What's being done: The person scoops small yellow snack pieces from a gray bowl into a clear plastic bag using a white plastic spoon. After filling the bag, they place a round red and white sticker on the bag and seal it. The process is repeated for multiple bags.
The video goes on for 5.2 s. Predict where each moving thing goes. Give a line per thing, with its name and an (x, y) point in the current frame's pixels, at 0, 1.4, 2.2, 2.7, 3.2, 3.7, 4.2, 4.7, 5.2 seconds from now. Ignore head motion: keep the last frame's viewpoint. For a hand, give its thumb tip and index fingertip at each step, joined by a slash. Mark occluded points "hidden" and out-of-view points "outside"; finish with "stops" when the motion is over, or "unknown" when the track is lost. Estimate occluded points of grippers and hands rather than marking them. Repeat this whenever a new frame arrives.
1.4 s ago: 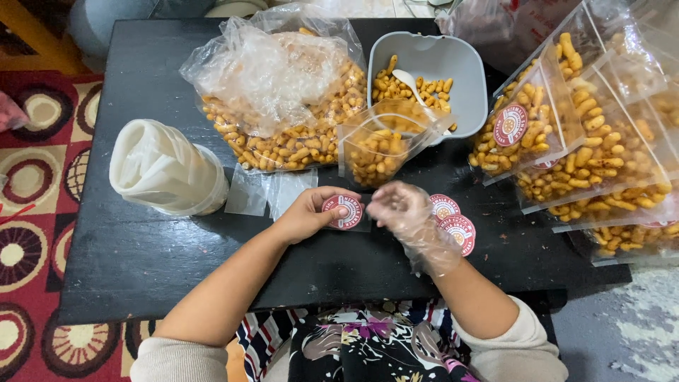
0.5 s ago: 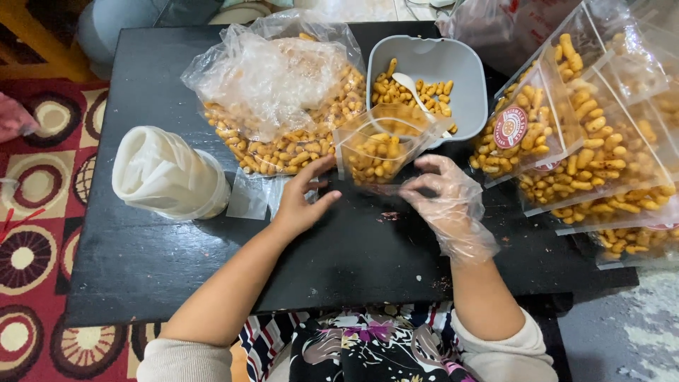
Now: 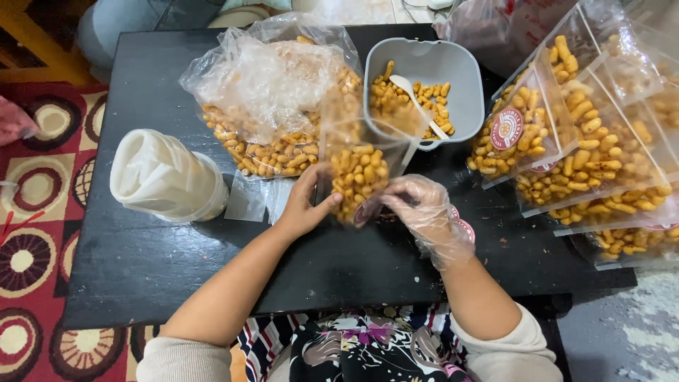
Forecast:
clear zip pouch of yellow snacks: (364, 164) (333, 221) (331, 229) (328, 236) (323, 240) (324, 240) (345, 211) (368, 201) (361, 232)
round red and white sticker: (368, 210) (385, 194) (354, 224) (340, 235) (333, 241) (333, 239) (343, 211) (364, 201) (358, 224)
left hand: (345, 193)/(337, 172) (305, 245)/(331, 203) (305, 251)/(332, 214) (302, 258)/(330, 223) (304, 258)/(331, 225) (304, 255)/(331, 223) (319, 243)/(335, 199) (359, 243)/(347, 174) (362, 187)/(356, 176)
right hand: (377, 197)/(382, 196) (396, 186)/(392, 172) (368, 214)/(371, 206) (367, 230)/(362, 230) (356, 238)/(357, 233) (356, 231)/(354, 227) (413, 154)/(408, 148) (388, 169)/(382, 154) (362, 191)/(361, 177)

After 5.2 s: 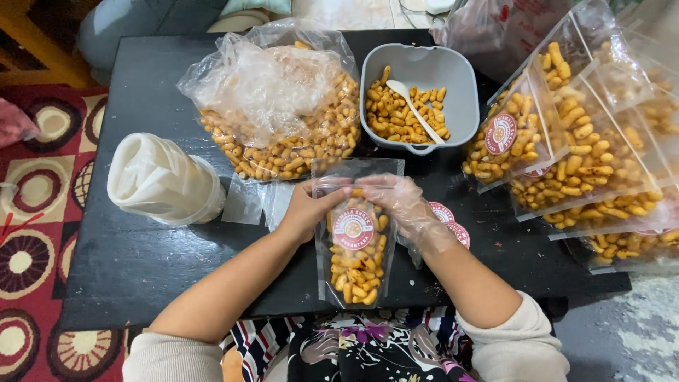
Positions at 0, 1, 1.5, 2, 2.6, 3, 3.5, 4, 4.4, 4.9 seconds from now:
clear zip pouch of yellow snacks: (356, 236) (344, 232) (320, 253) (319, 255) (320, 260) (330, 259) (331, 262) (330, 263) (326, 259) (318, 240)
round red and white sticker: (353, 228) (341, 220) (327, 247) (328, 248) (333, 251) (342, 251) (344, 252) (345, 253) (342, 247) (328, 230)
left hand: (357, 192)/(352, 180) (342, 187)/(339, 177) (346, 217)/(347, 207) (347, 216)/(349, 208) (351, 220)/(353, 216) (351, 211)/(351, 207) (351, 209)/(352, 207) (352, 204)/(352, 204) (347, 198)/(347, 197) (326, 179)/(326, 180)
right hand: (357, 196)/(357, 182) (373, 184)/(376, 186) (362, 230)/(364, 225) (359, 230)/(364, 232) (353, 225)/(357, 225) (356, 222)/(357, 219) (353, 213)/(354, 210) (354, 211)/(356, 209) (355, 212)/(355, 208) (361, 211)/(362, 209)

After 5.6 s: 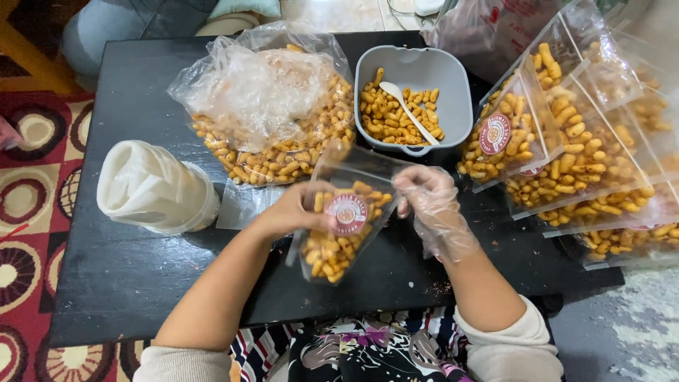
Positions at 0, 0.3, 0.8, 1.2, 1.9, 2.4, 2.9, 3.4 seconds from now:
clear zip pouch of yellow snacks: (344, 215) (335, 174) (303, 163) (314, 166) (314, 166) (319, 169) (317, 170) (325, 174)
round red and white sticker: (346, 214) (333, 182) (302, 175) (313, 184) (301, 176) (306, 181) (298, 175) (309, 181)
left hand: (339, 226)/(341, 195) (341, 209)/(326, 170) (325, 182)/(283, 158) (342, 189)/(320, 174) (318, 180)/(319, 167) (323, 179)/(320, 167) (310, 175)/(327, 166) (328, 191)/(330, 172)
right hand: (394, 178)/(396, 182) (394, 179)/(387, 185) (366, 194)/(366, 180) (363, 185)/(369, 174) (358, 192)/(364, 178) (372, 184)/(380, 179) (377, 180)/(395, 161) (382, 184)/(377, 178)

